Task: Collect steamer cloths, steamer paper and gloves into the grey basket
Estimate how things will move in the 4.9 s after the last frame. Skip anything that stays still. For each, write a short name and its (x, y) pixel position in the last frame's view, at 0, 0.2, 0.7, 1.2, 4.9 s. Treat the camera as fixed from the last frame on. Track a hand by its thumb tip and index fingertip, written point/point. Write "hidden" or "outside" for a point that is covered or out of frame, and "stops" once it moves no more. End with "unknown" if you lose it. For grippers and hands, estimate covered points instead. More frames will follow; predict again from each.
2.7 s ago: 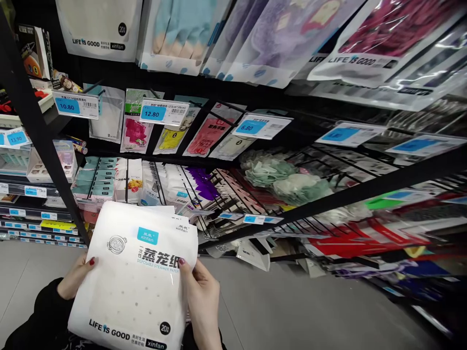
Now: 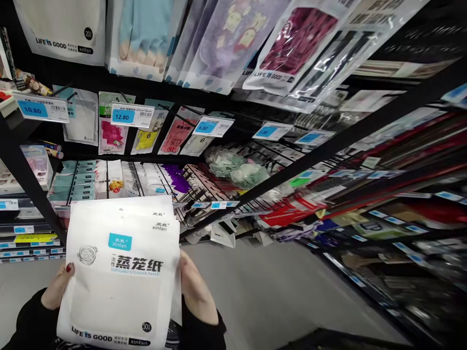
left hand: (72, 260)/(79, 247) (79, 257)/(83, 246) (79, 255)/(94, 252) (76, 255)/(92, 251) (84, 256)/(86, 253)
right hand: (173, 252)/(157, 241) (155, 265)/(149, 247) (170, 255)/(168, 247) (166, 264)/(165, 269) (164, 255)/(148, 239)

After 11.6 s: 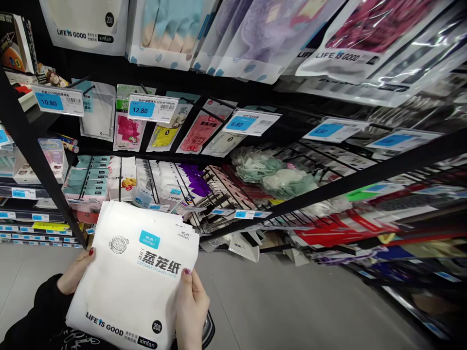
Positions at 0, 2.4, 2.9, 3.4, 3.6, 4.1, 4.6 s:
stack of white steamer paper packs: (134, 277) (122, 278) (128, 284) (130, 278) stops
left hand: (97, 247)/(105, 256) (82, 258)/(85, 238) (85, 260)/(84, 243) (91, 259)/(94, 251) (98, 260)/(102, 257) (97, 253)/(104, 258) (95, 254)/(99, 256)

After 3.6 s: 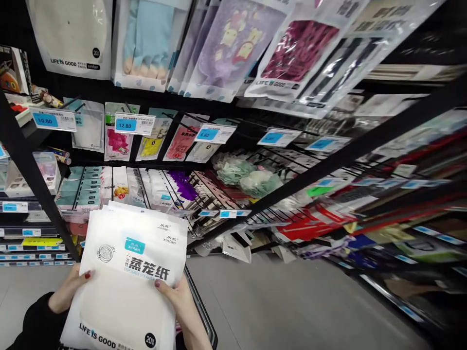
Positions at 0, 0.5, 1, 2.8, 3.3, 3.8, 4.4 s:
stack of white steamer paper packs: (128, 284) (128, 281) (128, 284) (135, 277) (134, 281) (117, 284) (124, 292)
left hand: (93, 267)/(97, 265) (92, 260)/(99, 266) (90, 261)/(94, 265) (96, 260)/(98, 254) (80, 272)/(90, 271) (76, 280)/(85, 279) (88, 274)/(91, 285)
right hand: (157, 278)/(154, 257) (166, 266)/(184, 254) (175, 278)/(177, 291) unknown

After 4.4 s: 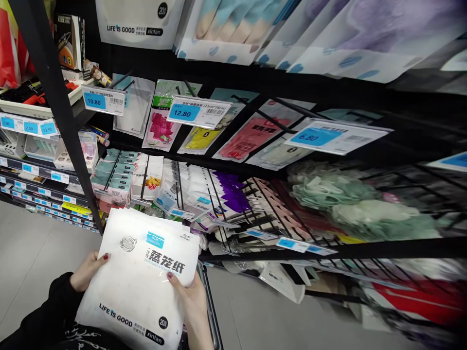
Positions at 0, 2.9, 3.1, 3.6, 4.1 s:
left hand: (111, 253)/(111, 262) (119, 252)/(123, 254) (123, 250)/(124, 256) unknown

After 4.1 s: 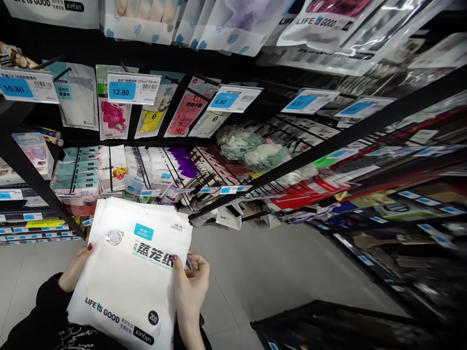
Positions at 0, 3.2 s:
left hand: (94, 242)/(103, 247) (90, 260)/(94, 255)
right hand: (176, 253)/(188, 259) (180, 240)/(174, 223)

